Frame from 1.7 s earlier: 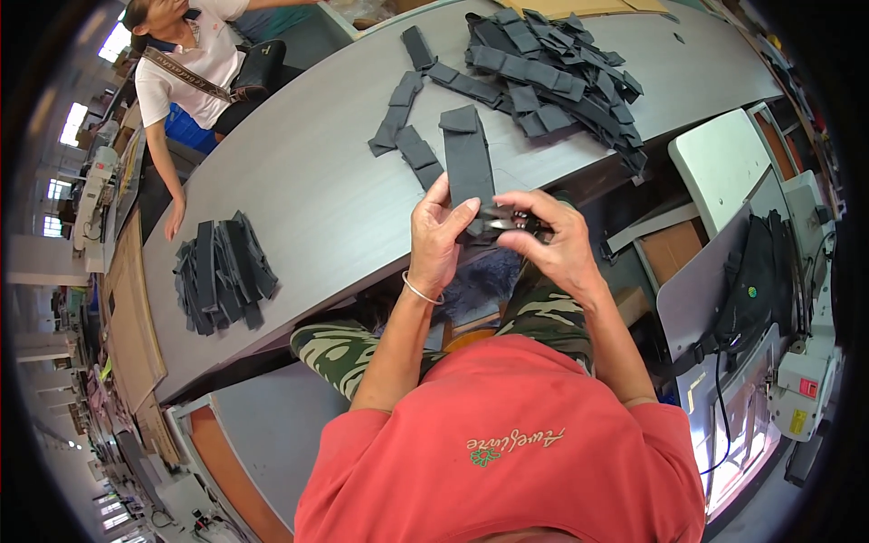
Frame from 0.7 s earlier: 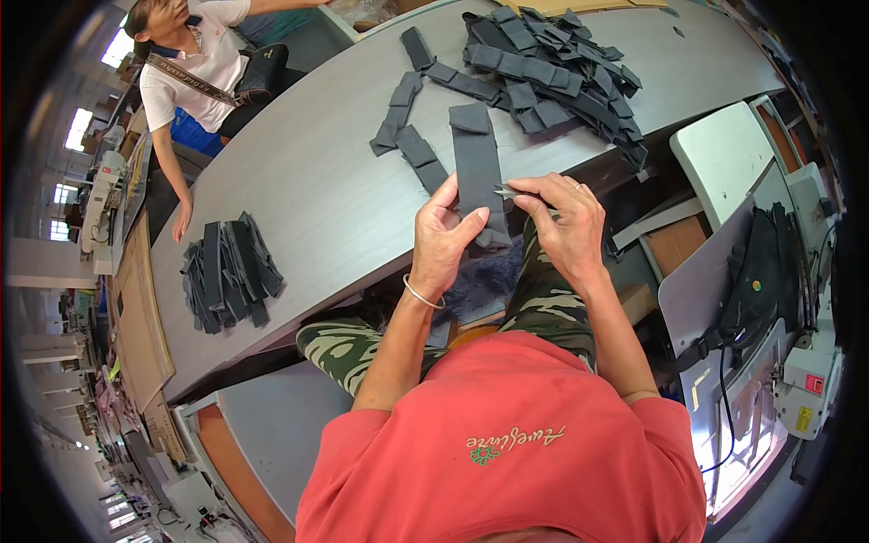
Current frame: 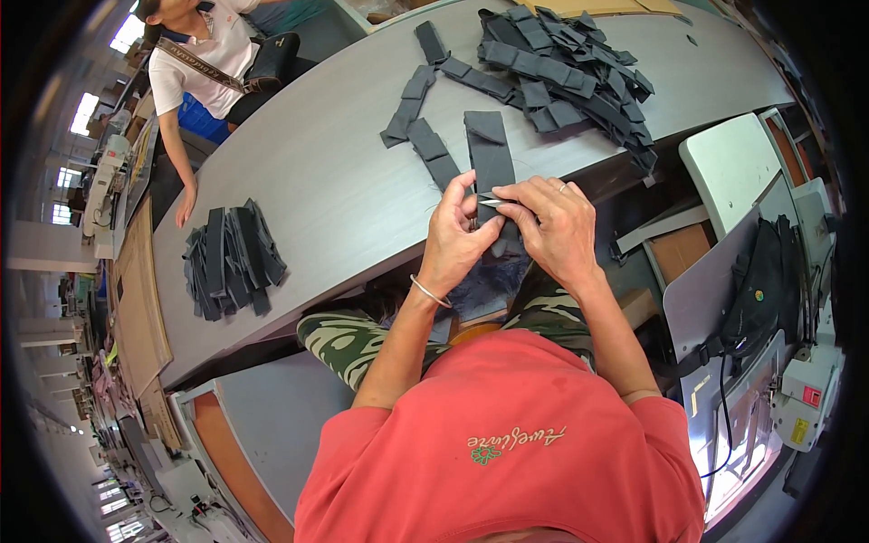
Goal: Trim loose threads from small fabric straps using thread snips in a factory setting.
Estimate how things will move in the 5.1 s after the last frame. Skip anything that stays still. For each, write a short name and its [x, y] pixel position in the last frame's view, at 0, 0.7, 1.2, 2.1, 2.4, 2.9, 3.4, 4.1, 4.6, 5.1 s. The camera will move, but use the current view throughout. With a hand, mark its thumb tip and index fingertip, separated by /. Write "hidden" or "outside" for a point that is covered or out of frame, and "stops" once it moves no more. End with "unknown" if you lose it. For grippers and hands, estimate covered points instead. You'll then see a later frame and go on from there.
dark gray fabric strap: [493, 176] [476, 175] [488, 187] [497, 230] [489, 233] [475, 227] [478, 232] [444, 227] [389, 212] [423, 201]
black thread snips with yellow ribbon: [504, 202] [525, 209] [536, 206] [538, 197] [547, 196] [528, 203] [528, 199] [483, 166] [428, 202] [488, 222]
left hand: [501, 218]/[482, 172] [481, 214]/[472, 174] [486, 207]/[477, 177] [500, 221]/[501, 219] [487, 214]/[495, 221] [468, 202]/[484, 213] [471, 209]/[485, 216] [407, 234]/[419, 209] [377, 228]/[367, 203] [407, 193]/[412, 181]
right hand: [509, 207]/[506, 193] [513, 212]/[520, 203] [512, 207]/[515, 211] [516, 199]/[521, 201] [522, 202]/[522, 189] [524, 209]/[519, 191] [522, 202]/[517, 191] [463, 184]/[443, 168] [416, 225]/[396, 182] [475, 233]/[448, 202]

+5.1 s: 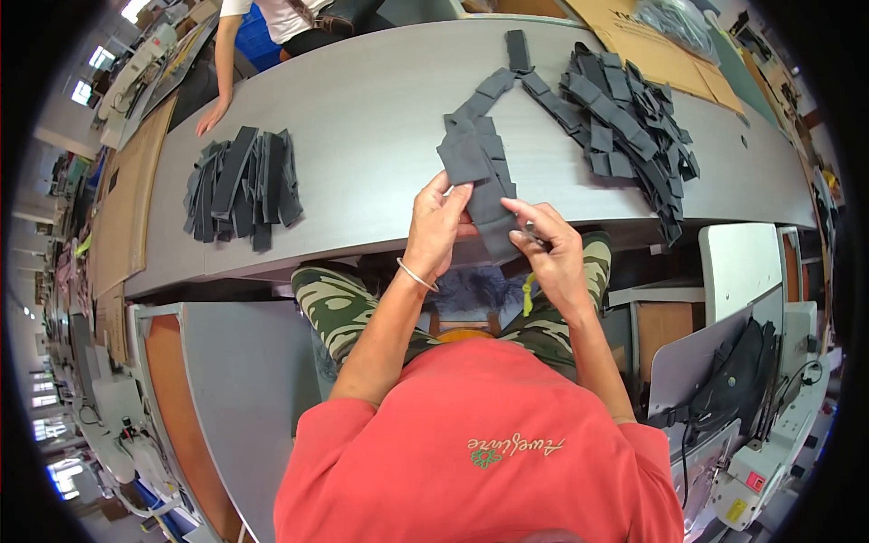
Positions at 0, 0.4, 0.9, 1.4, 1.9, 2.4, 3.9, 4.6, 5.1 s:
dark gray fabric strap: [481, 194] [467, 195] [473, 202] [483, 211] [478, 203] [495, 219] [512, 224] [517, 235] [516, 242]
black thread snips with yellow ribbon: [535, 236] [512, 277] [535, 218] [535, 206] [513, 289] [533, 190] [538, 216] [543, 238] [516, 234]
left hand: [469, 181]/[475, 171] [458, 167]/[470, 175] [457, 171]/[473, 184] [468, 175]/[480, 196] [454, 164]/[471, 171] [472, 176]/[494, 195] [484, 183]/[502, 209] [490, 194]/[504, 215] [497, 197]/[505, 220]
right hand: [517, 241]/[506, 204] [520, 273]/[504, 259] [531, 228]/[531, 202] [530, 213]/[527, 194] [518, 297]/[500, 289] [515, 193]/[515, 171] [530, 221]/[536, 199] [527, 246]/[522, 226] [522, 236]/[519, 226]

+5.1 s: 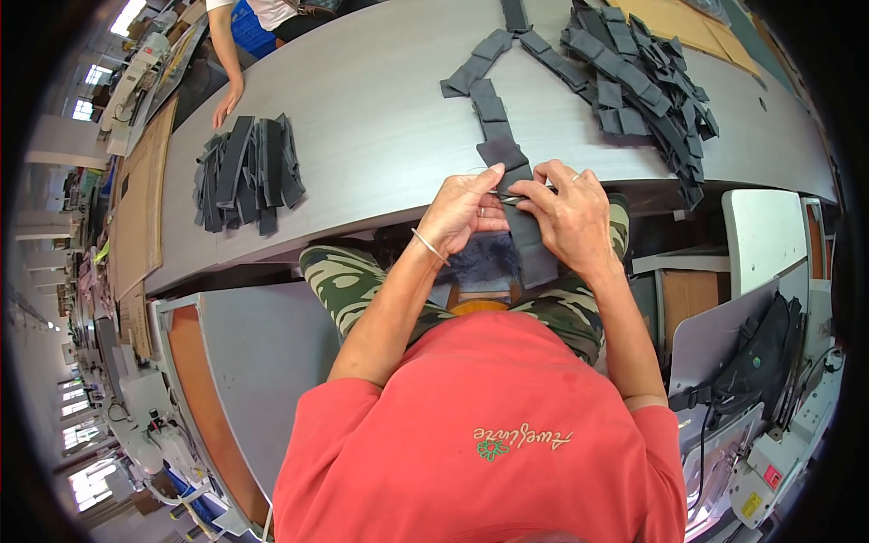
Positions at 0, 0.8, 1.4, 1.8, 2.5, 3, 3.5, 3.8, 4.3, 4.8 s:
dark gray fabric strap: [520, 208] [516, 223] [520, 216] [522, 202] [518, 189] [525, 185] [512, 207] stops
black thread snips with yellow ribbon: [519, 200] [550, 193] [573, 189] [574, 204] [530, 195] [557, 184] [558, 189] [562, 187] [556, 186] [545, 221]
left hand: [496, 161]/[509, 185] [509, 197]/[505, 198] [503, 193]/[500, 189] [502, 208]/[487, 202] [494, 197]/[486, 196] [499, 197]/[489, 191] [509, 189]/[515, 171] [501, 181]/[509, 181] [509, 197]/[514, 182] [506, 191]/[505, 185]
right hand: [525, 201]/[520, 191] [533, 200]/[536, 168] [548, 187]/[552, 184] [549, 202]/[551, 195] [526, 197]/[532, 187] [545, 188]/[550, 172] [543, 194]/[548, 172] [558, 194]/[559, 177] [558, 193]/[558, 181] [546, 224]/[535, 202]

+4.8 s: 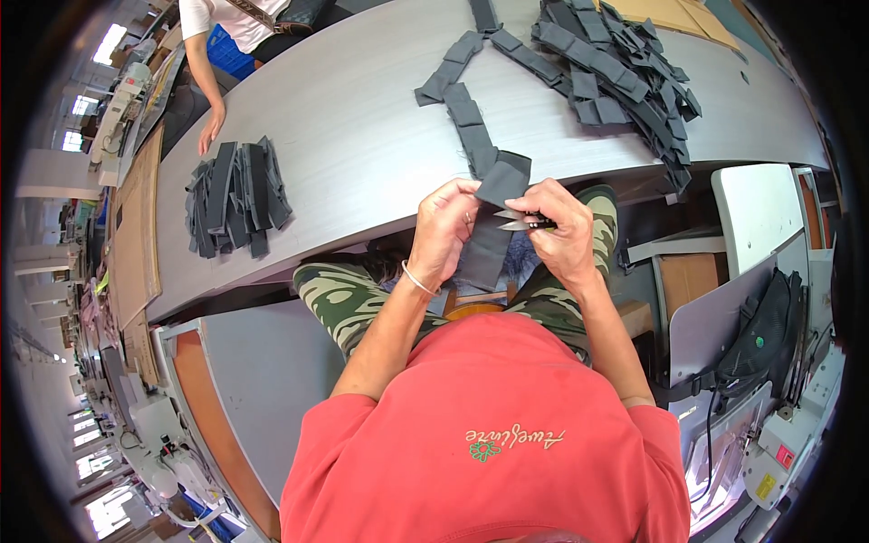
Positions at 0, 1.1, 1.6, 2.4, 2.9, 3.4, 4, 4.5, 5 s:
dark gray fabric strap: [492, 217] [484, 190] [497, 186] [492, 187] [494, 190] [495, 191] [513, 201] [490, 183] [467, 175]
black thread snips with yellow ribbon: [527, 221] [508, 251] [529, 200] [535, 199] [538, 198] [552, 187] [549, 180] [529, 245] [524, 238]
left hand: [484, 194]/[483, 189] [479, 192]/[468, 161] [496, 213]/[497, 170] [479, 207]/[494, 173] [482, 209]/[499, 176] [479, 212]/[497, 184] [480, 226]/[498, 211] [494, 194]/[466, 175] [481, 196]/[473, 185]
right hand: [528, 224]/[514, 203] [512, 251]/[492, 238] [524, 207]/[518, 187] [531, 208]/[530, 190] [532, 207]/[533, 196] [542, 194]/[542, 178] [546, 176]/[540, 169] [534, 229]/[515, 210] [509, 245]/[497, 222]

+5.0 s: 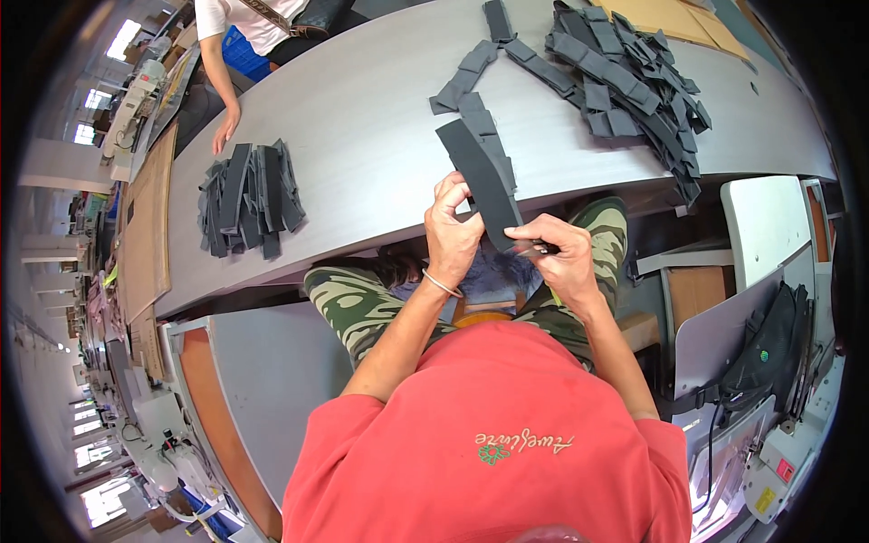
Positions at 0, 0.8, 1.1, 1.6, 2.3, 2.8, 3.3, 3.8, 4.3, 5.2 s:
dark gray fabric strap: [481, 185] [475, 188] [466, 177] [469, 176] [466, 188] [459, 196] [454, 188] [476, 206] [486, 231] [495, 254]
black thread snips with yellow ribbon: [535, 248] [540, 238] [548, 218] [540, 215] [532, 217] [509, 210] [506, 204] [542, 189] [521, 173] [521, 174]
left hand: [494, 206]/[485, 195] [480, 178]/[477, 169] [478, 186]/[458, 160] [496, 198]/[469, 170] [499, 216]/[465, 179] [493, 228]/[458, 185] [490, 213]/[464, 171] [472, 198]/[456, 162] [487, 219]/[481, 176] [500, 247]/[511, 206]
right hand: [520, 255]/[509, 232] [534, 240]/[522, 209] [536, 220]/[539, 196] [539, 219]/[538, 206] [534, 220]/[533, 205] [504, 211]/[506, 202] [514, 205]/[509, 200] [533, 194]/[526, 178] [526, 180]/[522, 159] [520, 181]/[517, 164]

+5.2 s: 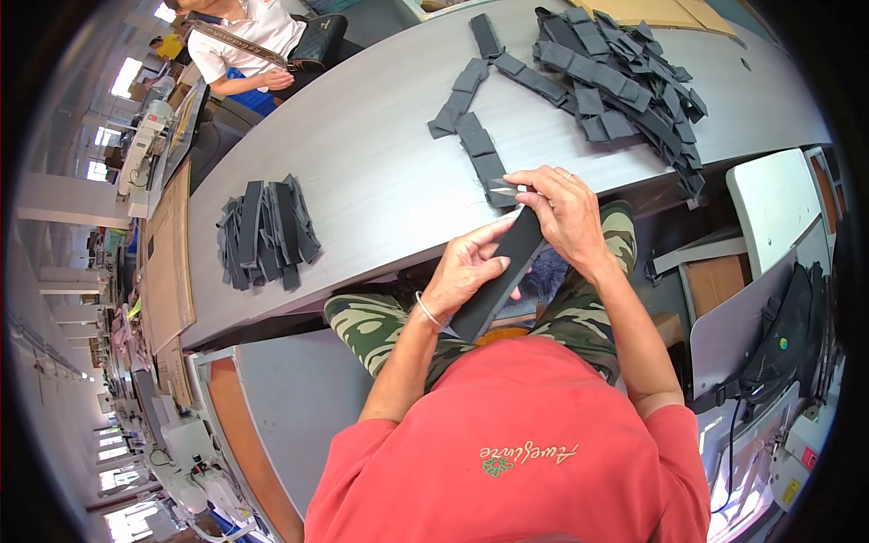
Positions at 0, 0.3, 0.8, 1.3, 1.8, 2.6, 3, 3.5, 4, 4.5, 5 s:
dark gray fabric strap: [502, 271] [495, 265] [493, 267] [492, 243] [492, 243] [484, 241] [488, 239] [504, 251] [538, 224] [515, 202] [499, 198]
black thread snips with yellow ribbon: [519, 191] [539, 191] [535, 204] [539, 224] [522, 236] [529, 229] [528, 230] [537, 216] [586, 160] [532, 230] [540, 201]
left hand: [506, 264]/[514, 223] [498, 252]/[500, 209] [496, 253]/[501, 212] [493, 232]/[485, 204] [496, 243]/[489, 207] [480, 245]/[489, 203] [483, 242]/[493, 201] [496, 256]/[484, 226] [522, 276]/[503, 225] [489, 218]/[492, 179] [481, 186]/[466, 165]
right hand: [519, 198]/[514, 182] [543, 198]/[536, 182] [546, 202]/[537, 192] [545, 230]/[535, 215] [528, 237]/[520, 226] [540, 233]/[529, 223] [535, 231]/[527, 223] [528, 219]/[531, 205] [572, 165]/[574, 162] [507, 234]/[527, 192] [514, 222]/[515, 187]

